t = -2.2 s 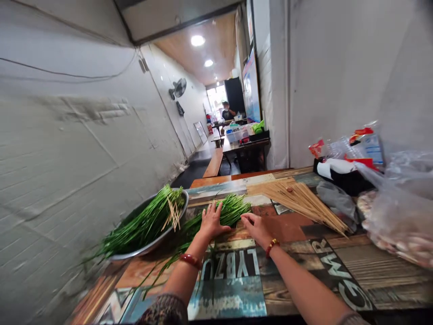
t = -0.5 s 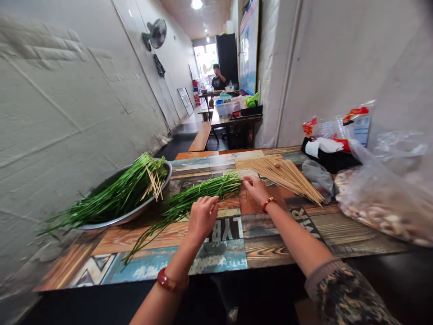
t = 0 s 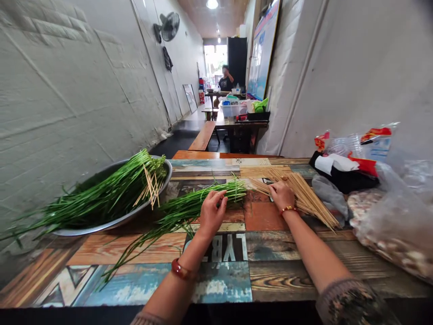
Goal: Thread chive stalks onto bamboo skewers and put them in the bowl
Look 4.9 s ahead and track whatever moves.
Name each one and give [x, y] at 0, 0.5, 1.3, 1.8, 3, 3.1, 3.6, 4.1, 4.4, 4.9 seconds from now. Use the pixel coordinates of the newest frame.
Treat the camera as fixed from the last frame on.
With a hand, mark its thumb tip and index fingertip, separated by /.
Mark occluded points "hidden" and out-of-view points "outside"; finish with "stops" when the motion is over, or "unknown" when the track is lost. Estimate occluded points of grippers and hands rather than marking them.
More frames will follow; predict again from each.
chive stalk: hidden hidden [233, 202] [242, 209] [238, 212] [239, 211] [242, 220] [217, 216] [213, 220] [213, 227]
left hand: [226, 198]/[228, 193] [227, 205]/[229, 194] [230, 222]/[234, 217] [245, 244]/[247, 230] [205, 199]/[206, 201] [206, 199]/[206, 196] [227, 199]/[231, 200] [227, 200]/[230, 202] [228, 203]/[232, 203] [230, 200]/[231, 206]
right hand: [271, 187]/[269, 189] [270, 188]/[267, 185] [271, 189]/[268, 191] [253, 194]/[254, 194] [242, 214]/[244, 222] [242, 213]/[244, 221] [238, 213]/[235, 214] [246, 207]/[238, 202] [239, 213]/[233, 208] [238, 213]/[232, 211]

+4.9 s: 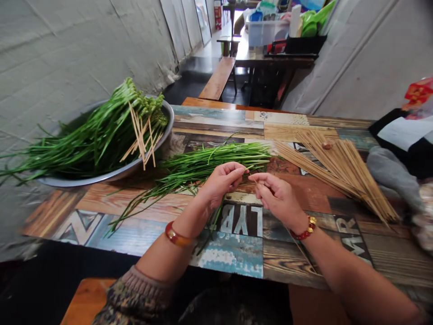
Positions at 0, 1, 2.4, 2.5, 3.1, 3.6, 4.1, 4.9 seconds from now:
chive stalk: [223, 199] [226, 201] [223, 205] [223, 205] [226, 207] [227, 207] [229, 199] [235, 196]
left hand: [249, 168]/[248, 175] [251, 171]/[248, 177] [254, 174]/[252, 178] [252, 173]/[250, 178] [252, 175]/[249, 181] [255, 179]/[250, 186] [238, 163]/[241, 160] [248, 160]/[249, 160]
right hand: [257, 185]/[249, 181] [256, 183]/[248, 179] [256, 182]/[250, 178] [255, 182]/[249, 179] [255, 183]/[253, 188] [254, 182]/[253, 176] [258, 177]/[257, 176] [264, 176]/[262, 172]

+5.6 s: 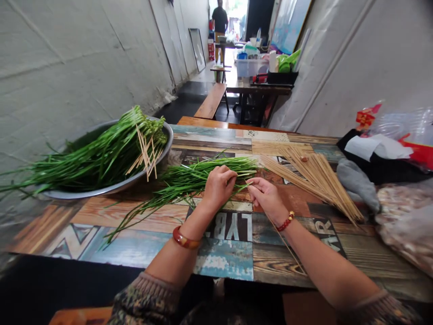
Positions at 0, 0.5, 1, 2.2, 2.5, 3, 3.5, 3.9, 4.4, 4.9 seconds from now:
bamboo skewer: [277, 230] [284, 231] [283, 230] [286, 235] [283, 235] [280, 235] [284, 234] [284, 236] [286, 236] [286, 232]
chive stalk: [220, 181] [226, 190] [230, 191] [232, 194] [231, 195] [231, 196] [231, 198] [229, 203] [233, 200] hidden
left hand: [235, 176]/[239, 177] [244, 181]/[246, 184] [251, 184]/[251, 187] [249, 186]/[251, 188] [249, 187]/[251, 189] [253, 190]/[257, 193] [252, 191]/[254, 195] [247, 196]/[249, 196] [240, 184]/[245, 182] [247, 186]/[247, 191]
right hand: [248, 186]/[247, 184] [255, 190]/[251, 188] [255, 191]/[250, 188] [256, 191]/[253, 180] [256, 190]/[253, 184] [259, 188]/[255, 184] [256, 189]/[254, 192] [252, 197]/[252, 200] [255, 190]/[255, 194] [258, 187]/[254, 188]

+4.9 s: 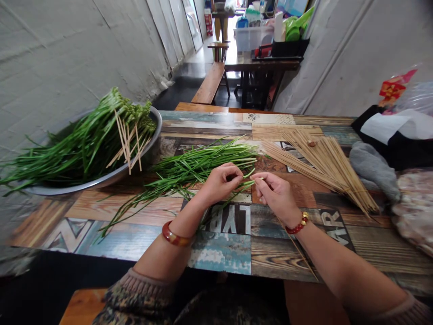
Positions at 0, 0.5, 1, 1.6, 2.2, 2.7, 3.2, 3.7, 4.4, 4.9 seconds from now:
bamboo skewer: [286, 228] [284, 229] [285, 229] [285, 229] [286, 230] [286, 229] [285, 231] [281, 233] [281, 228] [275, 228]
left hand: [243, 178]/[244, 183] [248, 179]/[250, 182] [248, 180]/[251, 182] [248, 179]/[250, 183] [247, 180]/[250, 182] [246, 180]/[249, 183] [248, 182]/[249, 188] [251, 185]/[253, 188] [247, 176]/[245, 185] [250, 185]/[253, 189]
right hand: [256, 179]/[251, 180] [254, 181]/[248, 182] [255, 180]/[249, 182] [255, 180]/[249, 182] [255, 180]/[249, 182] [254, 181]/[252, 173] [254, 181]/[253, 178] [260, 177]/[252, 174] [251, 186]/[249, 194] [249, 185]/[251, 191]

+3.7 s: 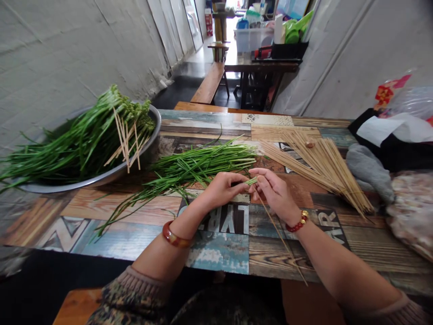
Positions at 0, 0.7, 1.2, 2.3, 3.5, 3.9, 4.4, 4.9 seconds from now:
chive stalk: [227, 196] [225, 188] [226, 194] [232, 221] [230, 217] stops
left hand: [250, 186]/[252, 188] [246, 176]/[244, 186] [249, 185]/[252, 189] [234, 175]/[235, 172] [244, 175]/[248, 175] [244, 176]/[247, 179] stops
right hand: [259, 177]/[251, 175] [250, 186]/[248, 194] [248, 185]/[250, 192] [249, 186]/[251, 187] [254, 182]/[248, 180] stops

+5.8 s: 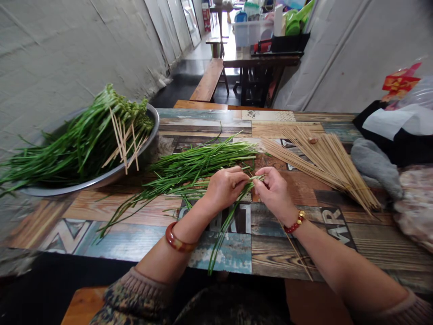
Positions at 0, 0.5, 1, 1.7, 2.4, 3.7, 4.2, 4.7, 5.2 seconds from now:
left hand: [247, 181]/[250, 183] [249, 185]/[250, 186] [233, 170]/[234, 168] [241, 173]/[244, 173] [247, 176]/[246, 185] stops
right hand: [254, 180]/[256, 175] [254, 179]/[252, 178] [252, 180]/[250, 183] [253, 179]/[249, 178] [253, 182]/[248, 179] [254, 181]/[253, 172] [254, 182]/[249, 175] [254, 182]/[248, 178] [254, 182]/[249, 180]

